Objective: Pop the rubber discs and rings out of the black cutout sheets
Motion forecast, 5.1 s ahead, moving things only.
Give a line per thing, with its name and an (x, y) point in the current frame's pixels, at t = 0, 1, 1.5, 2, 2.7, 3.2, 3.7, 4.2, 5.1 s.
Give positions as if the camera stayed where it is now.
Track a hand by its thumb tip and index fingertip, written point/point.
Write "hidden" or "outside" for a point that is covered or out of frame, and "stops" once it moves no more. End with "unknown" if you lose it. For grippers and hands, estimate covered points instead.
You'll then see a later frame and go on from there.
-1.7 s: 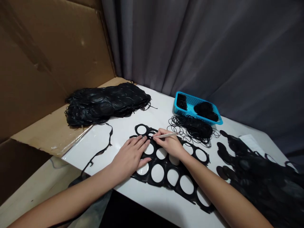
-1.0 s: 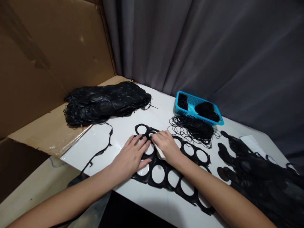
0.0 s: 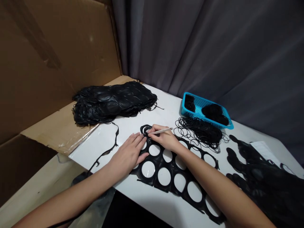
white-handled tweezers: (160, 131) (159, 134) (154, 147) (148, 164) (170, 150) (168, 155) (164, 173) (184, 132) (166, 181)
stack of black rubber rings: (146, 130) (146, 134) (140, 144) (140, 144) (154, 148) (154, 150) (153, 151) (168, 135) (150, 172)
left hand: (150, 153)/(147, 139) (141, 164)/(140, 153) (139, 166)/(141, 154) (139, 165)/(142, 154) (150, 172)/(152, 158) (149, 171)/(152, 157) (148, 171)/(153, 158) (147, 174)/(151, 164) (142, 195)/(148, 183)
right hand: (149, 134)/(150, 136) (149, 138)/(151, 141) (143, 150)/(145, 153) (142, 152)/(139, 155) (158, 152)/(160, 155) (157, 155)/(159, 160) (156, 159)/(150, 159) (171, 133)/(176, 138) (153, 180)/(155, 187)

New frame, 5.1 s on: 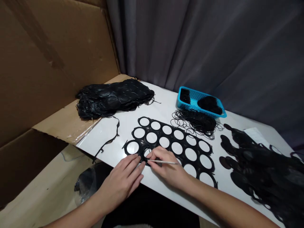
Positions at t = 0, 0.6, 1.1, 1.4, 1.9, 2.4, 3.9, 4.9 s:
white-handled tweezers: (162, 161) (168, 118) (146, 145) (146, 149) (140, 174) (185, 133) (231, 145) (228, 87)
stack of black rubber rings: (148, 155) (158, 117) (132, 148) (131, 149) (132, 148) (164, 147) (194, 145) (201, 96)
left hand: (141, 174)/(146, 165) (139, 175)/(146, 166) (129, 173)/(134, 165) (129, 173)/(134, 165) (128, 172)/(134, 164) (138, 157)/(143, 144) (203, 138)/(197, 138) (186, 150)/(195, 151)
right hand: (151, 162)/(152, 166) (158, 119)/(161, 122) (135, 152)/(140, 154) (135, 154)/(137, 157) (137, 154)/(132, 157) (170, 141)/(178, 142) (217, 144)/(215, 146) (204, 89)/(215, 95)

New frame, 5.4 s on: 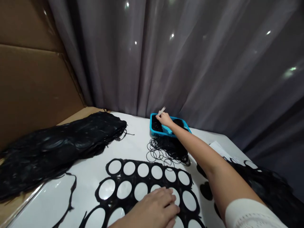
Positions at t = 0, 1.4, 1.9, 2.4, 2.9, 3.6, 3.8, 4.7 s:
white-handled tweezers: (161, 112) (211, 172) (211, 172) (212, 172) (207, 173) (206, 177) (200, 196) (189, 171)
thin black rubber ring: (169, 163) (175, 161) (167, 146) (164, 141) hidden hidden hidden hidden
left hand: (175, 222)/(182, 212) (169, 156)/(170, 157) (165, 143)/(165, 144) (165, 141)/(163, 138) (186, 204)/(189, 185) (181, 200)/(188, 184) (180, 200)/(189, 183) (174, 215)/(174, 185)
right hand: (153, 113)/(154, 112) (197, 172)/(196, 174) (196, 173)/(196, 175) (197, 171)/(199, 175) (193, 175)/(194, 177) (192, 177)/(195, 181) (190, 183)/(185, 180) (177, 175)/(179, 178)

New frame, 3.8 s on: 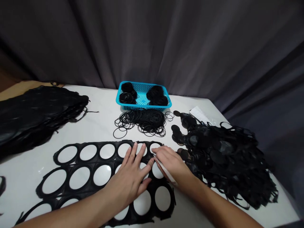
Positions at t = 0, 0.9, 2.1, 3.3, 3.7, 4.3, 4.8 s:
white-handled tweezers: (165, 170) (154, 150) (185, 161) (208, 161) (191, 214) outside (184, 185)
small bunch of thin black rubber rings: hidden (140, 153) (161, 163) (181, 160) (167, 203) (164, 199) (160, 179)
left hand: (147, 175)/(155, 159) (137, 191)/(138, 165) (145, 204)/(152, 178) outside/(163, 209) outside/(165, 222) outside/(165, 224) outside/(148, 225)
right hand: (157, 159)/(151, 157) (140, 156)/(143, 158) (168, 162)/(172, 167) (188, 158)/(192, 165) (171, 214)/(171, 219) (171, 214)/(163, 214) (165, 188)/(166, 194)

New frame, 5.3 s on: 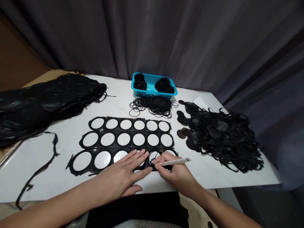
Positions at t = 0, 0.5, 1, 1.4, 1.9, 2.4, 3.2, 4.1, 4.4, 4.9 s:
white-handled tweezers: (172, 163) (171, 166) (167, 131) (168, 139) (163, 162) (171, 111) (150, 127) (154, 139) (154, 143) (156, 144)
small bunch of thin black rubber rings: (154, 158) (155, 152) (152, 138) (152, 140) (153, 141) (157, 117) (138, 127) (138, 141) (139, 143) (142, 137)
left hand: (140, 188)/(153, 169) (140, 186)/(154, 170) (144, 179)/(150, 155) (145, 178)/(151, 156) (143, 178)/(151, 156) (142, 169)/(148, 146) (136, 150)/(136, 135) (135, 173)/(137, 153) stops
right hand: (158, 165)/(158, 169) (166, 154)/(160, 153) (156, 136)/(157, 139) (154, 143)/(157, 147) (155, 150)/(150, 152) (159, 116)/(163, 118) (139, 131)/(142, 134) (140, 143)/(145, 147) (141, 147)/(145, 151) (149, 135)/(146, 137)

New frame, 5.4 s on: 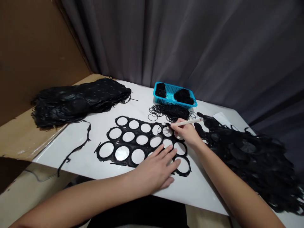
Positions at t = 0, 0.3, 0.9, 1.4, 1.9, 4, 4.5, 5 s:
white-handled tweezers: (187, 123) (200, 117) (201, 120) (179, 146) (177, 164) hidden hidden (290, 125)
small bunch of thin black rubber rings: (166, 130) (183, 120) (194, 123) (165, 149) (165, 153) hidden hidden hidden
left hand: (172, 179)/(177, 161) (178, 180)/(184, 165) (202, 181)/(199, 163) (158, 172)/(163, 169) (145, 187)/(157, 169) unknown
right hand: (171, 125)/(177, 129) (181, 117)/(188, 120) (201, 120)/(205, 118) (165, 152)/(172, 154) (162, 164)/(166, 170) unknown

